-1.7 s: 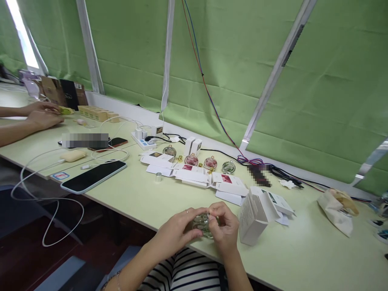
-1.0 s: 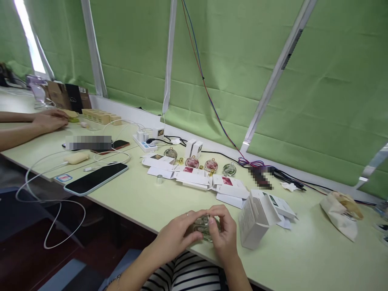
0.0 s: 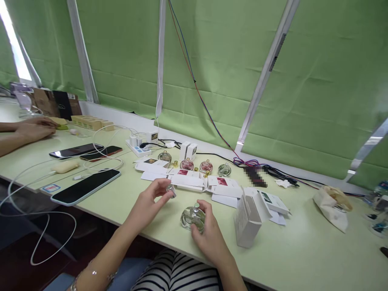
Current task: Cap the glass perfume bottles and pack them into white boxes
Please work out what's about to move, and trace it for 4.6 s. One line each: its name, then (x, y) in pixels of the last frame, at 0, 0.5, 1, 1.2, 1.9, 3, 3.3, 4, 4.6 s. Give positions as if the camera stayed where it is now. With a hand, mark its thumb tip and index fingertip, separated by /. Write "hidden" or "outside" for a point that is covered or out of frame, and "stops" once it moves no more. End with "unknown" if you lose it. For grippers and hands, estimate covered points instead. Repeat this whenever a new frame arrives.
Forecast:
round green glass perfume bottle: (192, 218) (194, 216) (192, 220) (192, 221) (193, 222) (282, 204) (255, 202) (232, 210) (233, 209)
clear bottle cap: (171, 191) (198, 206) (195, 209) (196, 209) (195, 212) (322, 226) (276, 201) (243, 210) hidden
white perfume box with printed text: (249, 221) (249, 221) (249, 221) (249, 221) (249, 221) (249, 221) hidden hidden (235, 225)
left hand: (173, 191)/(171, 185) (196, 210)/(200, 203) (194, 220)/(191, 196) (195, 221)/(192, 196) (185, 228)/(192, 198) (211, 235)/(209, 206) unknown
right hand: (197, 227)/(197, 203) (196, 225)/(199, 199) (197, 225)/(196, 199) (196, 224)/(196, 201) (199, 228)/(194, 205) (271, 205)/(340, 222) (252, 202)/(288, 200) (238, 214)/(241, 204) (241, 214)/(240, 215)

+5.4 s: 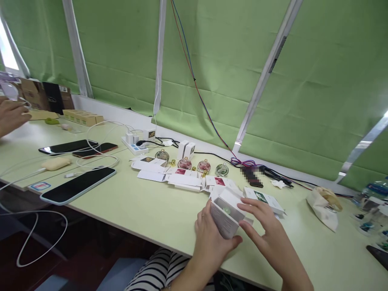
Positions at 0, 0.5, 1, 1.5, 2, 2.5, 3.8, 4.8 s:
left hand: (235, 237)/(210, 202) (225, 230)/(209, 200) (223, 228)/(211, 201) (223, 198)/(218, 183) (224, 201)/(220, 189) (220, 201)/(218, 202) (219, 216)/(218, 210) (217, 218)/(212, 205)
right hand: (243, 221)/(237, 209) (245, 217)/(245, 215) (245, 214)/(244, 205) (247, 216)/(238, 201) (247, 219)/(232, 198) (247, 221)/(236, 201) (239, 204)/(240, 217) (234, 213)/(230, 215)

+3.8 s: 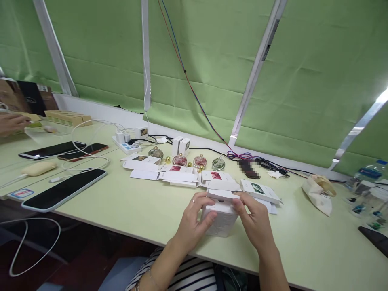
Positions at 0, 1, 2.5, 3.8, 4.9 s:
white perfume box with printed text: (220, 217) (218, 218) (221, 216) (193, 140) (187, 152)
left hand: (214, 212)/(214, 205) (212, 214)/(206, 201) (207, 208)/(212, 207) (197, 142)/(200, 136) (195, 147)/(194, 143)
right hand: (234, 198)/(236, 211) (229, 208)/(226, 210) (239, 216)/(234, 215) (226, 200)/(219, 202) (223, 202)/(215, 203)

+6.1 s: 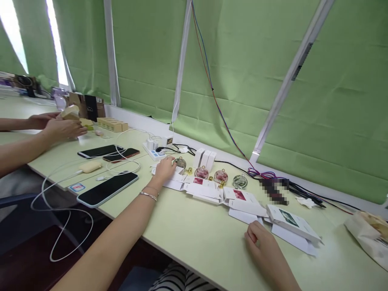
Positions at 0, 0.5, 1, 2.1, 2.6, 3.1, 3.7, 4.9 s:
white perfume box with yellow flower picture: (173, 173) (173, 173) (173, 173) (173, 173) (173, 174) (182, 165) (234, 227) (230, 232)
left hand: (176, 163)/(174, 159) (180, 164)/(179, 160) (181, 164)/(180, 161) (173, 184)/(175, 167) (164, 185)/(167, 168) (174, 173)/(170, 152) (211, 242)/(228, 209) (207, 242)/(212, 214)
right hand: (248, 233)/(256, 243) (246, 234)/(255, 244) (245, 236)/(253, 246) (246, 235)/(253, 244) (246, 234)/(253, 244) (247, 234)/(253, 242) (255, 227)/(250, 231) (237, 255)/(236, 222)

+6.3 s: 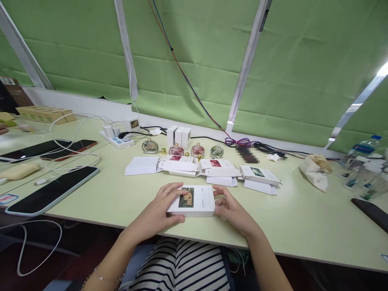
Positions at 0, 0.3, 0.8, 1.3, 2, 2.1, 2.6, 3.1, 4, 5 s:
right hand: (217, 208)/(212, 189) (215, 203)/(213, 190) (215, 201)/(215, 194) (214, 201)/(212, 194) (214, 200)/(215, 196) (214, 200)/(214, 196) (216, 203)/(215, 198) (214, 204)/(215, 200) (213, 205)/(214, 194) (208, 211)/(205, 194)

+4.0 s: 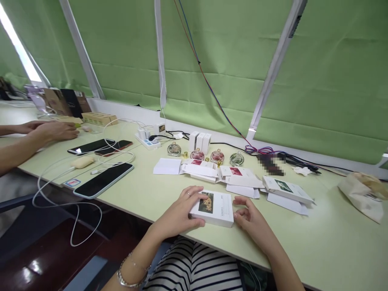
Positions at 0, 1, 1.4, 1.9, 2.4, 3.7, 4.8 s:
white perfume box with yellow flower picture: (213, 208) (216, 210) (225, 208) (225, 209) (255, 197) (258, 199) (258, 200)
flat white cardboard insert: (167, 167) (167, 167) (167, 167) (167, 167) (167, 167) (167, 167) (159, 184)
left hand: (202, 222)/(208, 200) (201, 210)/(202, 191) (200, 211)/(202, 190) (201, 211)/(207, 195) (200, 210)/(202, 188) (200, 212)/(206, 195) (156, 197)/(157, 174)
right hand: (234, 212)/(235, 201) (230, 217)/(226, 200) (237, 202)/(240, 190) (237, 204)/(239, 192) (269, 198)/(271, 192) (259, 219)/(261, 210) (269, 240)/(265, 224)

